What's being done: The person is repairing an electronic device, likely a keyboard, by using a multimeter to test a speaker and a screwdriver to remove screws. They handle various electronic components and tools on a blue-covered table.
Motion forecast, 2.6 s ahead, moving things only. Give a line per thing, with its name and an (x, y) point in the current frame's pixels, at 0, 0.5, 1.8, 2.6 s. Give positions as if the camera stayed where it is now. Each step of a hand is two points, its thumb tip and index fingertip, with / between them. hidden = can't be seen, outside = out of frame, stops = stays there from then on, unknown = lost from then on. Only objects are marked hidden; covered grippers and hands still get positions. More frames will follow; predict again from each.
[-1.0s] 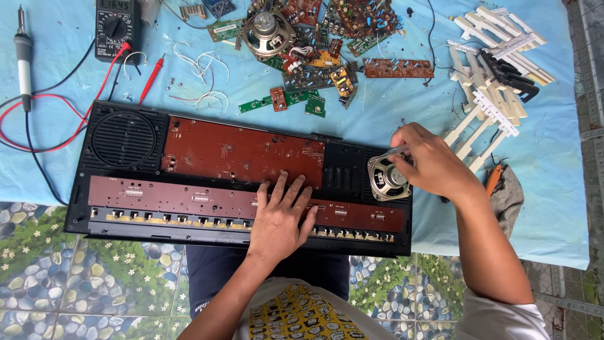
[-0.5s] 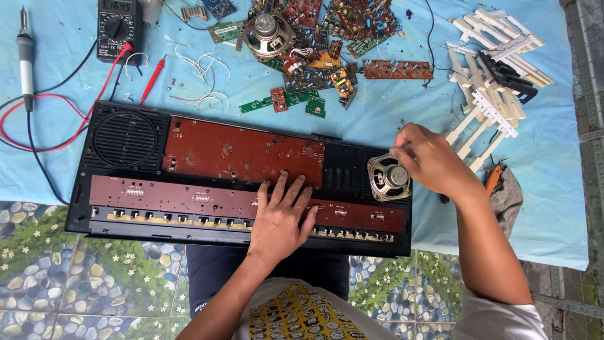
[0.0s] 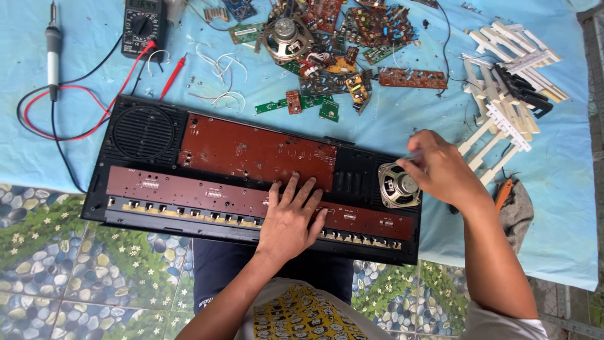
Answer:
thin metal tweezers: (413, 157) (411, 160) (445, 131) (434, 152)
right hand: (402, 164)/(410, 148) (405, 163)/(409, 158) (448, 132)/(457, 128) (438, 160)/(432, 150)

